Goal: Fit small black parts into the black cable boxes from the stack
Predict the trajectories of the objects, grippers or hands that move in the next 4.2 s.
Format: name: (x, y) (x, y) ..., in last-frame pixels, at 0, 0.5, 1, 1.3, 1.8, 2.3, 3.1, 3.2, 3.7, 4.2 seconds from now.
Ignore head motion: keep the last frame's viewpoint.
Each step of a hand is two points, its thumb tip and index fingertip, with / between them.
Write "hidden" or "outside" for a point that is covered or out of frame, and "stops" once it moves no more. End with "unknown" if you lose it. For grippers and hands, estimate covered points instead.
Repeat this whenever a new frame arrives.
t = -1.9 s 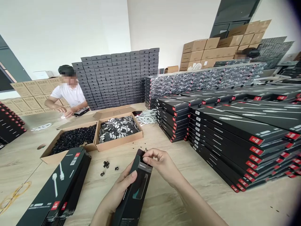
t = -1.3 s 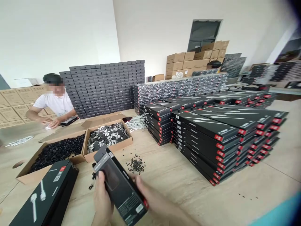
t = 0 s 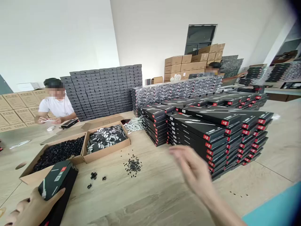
black cable box: hidden (97, 181) (123, 184) (122, 182) (118, 175) (105, 183) (119, 196) (121, 188) (121, 189) (120, 192)
right hand: (177, 156)/(170, 155) (127, 163)/(125, 156) unknown

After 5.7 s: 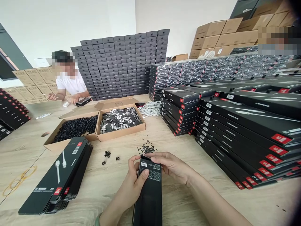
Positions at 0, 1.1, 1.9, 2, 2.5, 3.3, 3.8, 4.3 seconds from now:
black cable box: (149, 193) (142, 198) (141, 198) (140, 199) (137, 193) (142, 192) (134, 161) (139, 190)
left hand: (146, 168)/(143, 158) (144, 169)/(141, 159) (145, 171)/(144, 161) (145, 171)/(144, 161) (139, 162)/(140, 150) (136, 159)/(134, 153) (118, 149)/(113, 151) (146, 181)/(153, 179)
right hand: (151, 158)/(145, 155) (147, 162)/(146, 163) (147, 162)/(151, 168) (147, 162)/(152, 168) (148, 159)/(141, 159) (147, 158)/(147, 155) (148, 161)/(146, 159) (150, 161)/(147, 149)

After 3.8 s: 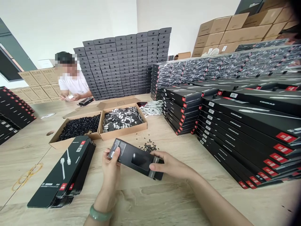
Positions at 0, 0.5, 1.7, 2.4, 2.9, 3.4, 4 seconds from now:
black cable box: (135, 159) (140, 188) (141, 190) (142, 181) (135, 169) (133, 169) (138, 171)
small black plastic part: (120, 157) (120, 157) (120, 157) (136, 143) (147, 132) (141, 141) (142, 142)
left hand: (120, 148)/(115, 150) (148, 179)/(155, 177) (145, 168)/(152, 173) (138, 173)/(145, 153) (133, 160)/(133, 142) (139, 169)/(131, 147) (144, 176)/(138, 153)
right hand: (150, 160)/(148, 157) (151, 160)/(149, 148) (152, 154)/(150, 156) unknown

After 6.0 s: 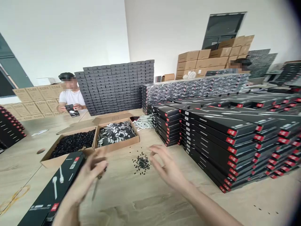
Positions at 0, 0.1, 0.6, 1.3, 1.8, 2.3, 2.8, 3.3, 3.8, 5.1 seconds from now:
black cable box: (98, 173) (121, 177) (135, 186) (123, 185) (120, 183) (119, 194) (143, 191) (144, 197) (144, 200) (136, 211)
left hand: (109, 163)/(110, 154) (120, 166)/(124, 159) (140, 178)/(140, 174) (109, 158)/(114, 160) (104, 158)/(108, 159) (107, 164)/(113, 154) (136, 171)/(129, 157) (131, 167)/(131, 163) (132, 168)/(133, 167) (136, 172)/(131, 169)
right hand: (154, 156)/(149, 148) (142, 158)/(141, 147) (141, 157)/(147, 159) (129, 176)/(129, 185) (129, 177)/(126, 171) (143, 165)/(138, 156) (141, 159)/(141, 154) (140, 160)/(139, 164) (143, 156)/(141, 163) (140, 168)/(136, 168)

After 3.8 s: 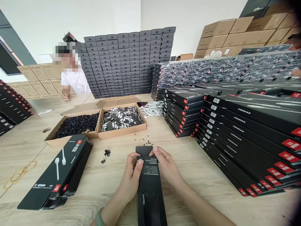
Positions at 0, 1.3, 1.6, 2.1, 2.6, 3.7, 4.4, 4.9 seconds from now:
black cable box: (150, 190) (140, 198) (139, 195) (137, 193) (139, 193) (138, 197) (135, 194) (136, 192)
left hand: (140, 159)/(140, 157) (144, 164)/(138, 158) (140, 159)/(137, 154) (136, 157)/(135, 153) (136, 156)/(135, 154) (145, 167)/(141, 153) (137, 157)/(134, 154) (132, 152)/(130, 150)
right hand: (153, 148)/(150, 154) (149, 159)/(143, 158) (145, 159)/(139, 155) (144, 160)/(142, 154) (145, 158)/(145, 155) (146, 156)/(142, 154) (144, 160)/(142, 156) (145, 158)/(141, 150)

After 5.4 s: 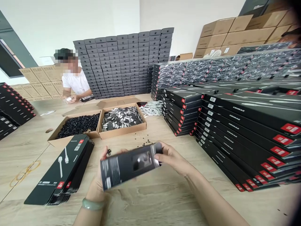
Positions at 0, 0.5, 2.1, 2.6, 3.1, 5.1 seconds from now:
black cable box: (131, 166) (132, 189) (124, 178) (128, 178) (130, 183) (206, 156)
small black plastic part: (104, 159) (104, 159) hidden (145, 142) (145, 144) hidden
left hand: (110, 148)/(123, 151) (136, 169)/(151, 180) (123, 156)/(134, 150) (134, 161)/(136, 142) (140, 169)/(141, 147) (82, 153)/(63, 153)

